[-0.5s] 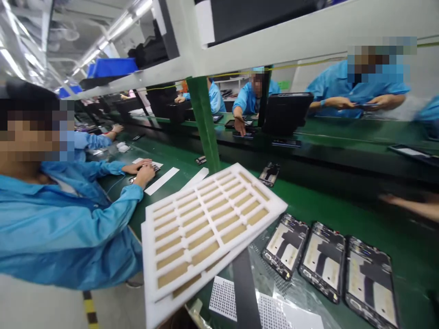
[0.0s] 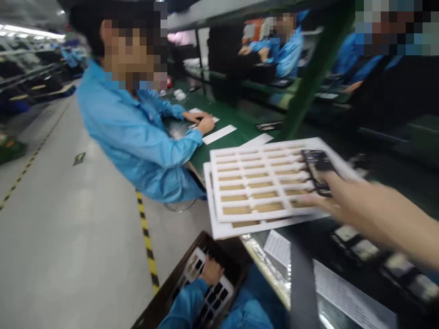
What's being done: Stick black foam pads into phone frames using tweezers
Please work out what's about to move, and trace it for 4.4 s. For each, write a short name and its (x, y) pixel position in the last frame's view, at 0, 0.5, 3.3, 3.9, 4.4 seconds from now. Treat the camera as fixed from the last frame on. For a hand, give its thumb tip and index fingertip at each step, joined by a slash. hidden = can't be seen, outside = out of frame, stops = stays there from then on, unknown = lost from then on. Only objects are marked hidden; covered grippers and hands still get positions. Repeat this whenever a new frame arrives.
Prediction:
white foam tray of black parts: (204, 288) (197, 286) hidden (255, 182) (288, 170)
left hand: (231, 265)/(229, 257) (224, 273)/(223, 265) unknown

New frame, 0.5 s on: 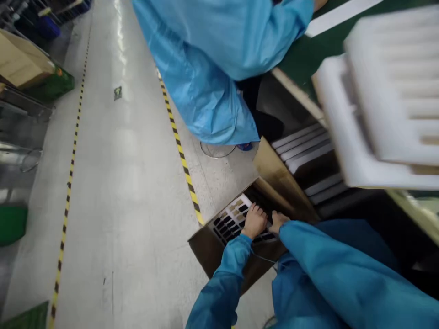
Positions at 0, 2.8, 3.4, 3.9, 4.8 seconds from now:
white foam tray of black parts: (239, 222) hidden outside outside outside

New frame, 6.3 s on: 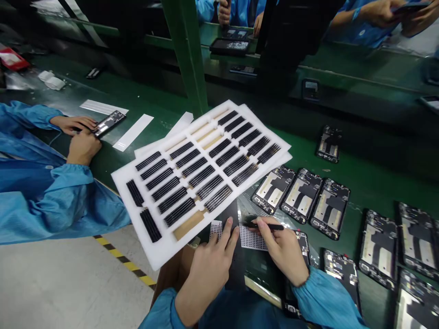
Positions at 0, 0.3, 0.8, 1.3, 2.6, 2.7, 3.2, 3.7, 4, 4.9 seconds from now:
black tweezers: (266, 226) (291, 228) (369, 315) (378, 323) (337, 243) (354, 272) (398, 322) (337, 281) (316, 266) (308, 246)
stack of small black parts: (240, 288) (251, 289) (275, 290) (276, 290) (261, 237) (280, 251) (305, 283) (254, 268) hidden hidden
left hand: (216, 253)/(237, 228) (232, 248)/(241, 231) (258, 254)/(283, 269) (293, 280)/(292, 274) (274, 238)/(266, 221) (293, 256)/(291, 248) (317, 295)/(328, 301) (273, 275)/(268, 262) (236, 276)/(256, 251) (250, 260)/(267, 237)
right hand: (257, 221)/(251, 224) (303, 225)/(285, 230) (365, 297)/(324, 283) (366, 307)/(329, 291) (335, 236)/(314, 236) (350, 263)/(328, 261) (383, 309)/(366, 306) unknown

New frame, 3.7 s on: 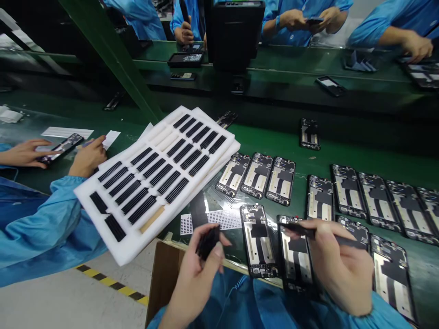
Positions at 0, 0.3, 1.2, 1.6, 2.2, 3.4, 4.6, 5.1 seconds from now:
black tweezers: (273, 235) (264, 230) (258, 215) (274, 211) (269, 210) hidden (269, 241) (300, 200)
black and silver phone frame: (295, 253) (295, 253) (295, 253) (295, 253) (295, 253) (302, 250) (294, 240) (294, 240)
black and silver phone frame: (259, 240) (259, 240) (259, 240) (259, 240) (259, 240) (261, 233) (254, 235) (326, 133)
black and silver phone frame: (309, 133) (309, 133) (309, 133) (309, 133) (309, 133) (309, 133) (309, 133) (366, 121)
left hand: (221, 243)/(223, 235) (204, 258)/(221, 232) (220, 243)/(233, 219) (217, 243)/(233, 219) (229, 234)/(242, 211) (263, 280)/(271, 266) unknown

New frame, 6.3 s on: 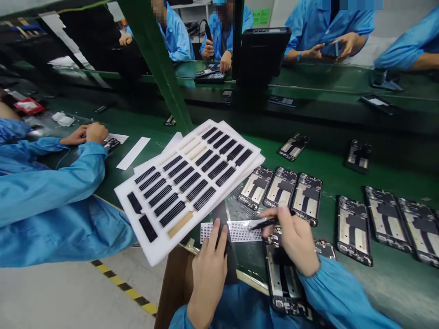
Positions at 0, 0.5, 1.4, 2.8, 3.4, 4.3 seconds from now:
black tweezers: (268, 222) (246, 218) (281, 246) (280, 226) (277, 224) (298, 237)
left hand: (214, 250)/(225, 227) (218, 248)/(228, 228) (229, 237)/(250, 245) (236, 248)/(250, 228) (238, 245)/(250, 227) (234, 249)/(250, 227)
right hand: (279, 205)/(261, 221) (241, 214)/(237, 220) (275, 240)/(262, 239) (274, 224)/(267, 227) (273, 220)/(263, 221) (290, 234)/(281, 234)

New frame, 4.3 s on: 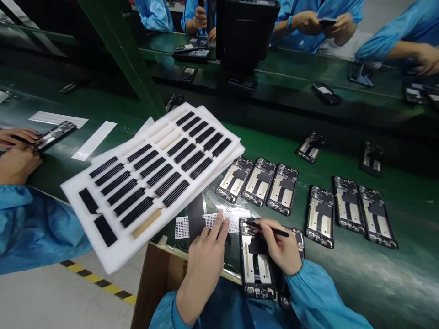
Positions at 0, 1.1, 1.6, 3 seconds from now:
black tweezers: (271, 229) (276, 230) (295, 261) outside
stack of small black parts: hidden (225, 238) (243, 267) hidden
black and silver phone frame: (296, 249) (296, 249) (296, 249) (284, 257)
black and silver phone frame: (257, 259) (257, 259) (257, 259) (255, 248)
left hand: (210, 243)/(227, 221) (230, 240)/(240, 237) (251, 269)/(259, 269) (249, 296)/(270, 291)
right hand: (263, 227)/(255, 227) (273, 223)/(260, 225) (289, 255)/(272, 258) outside/(275, 300)

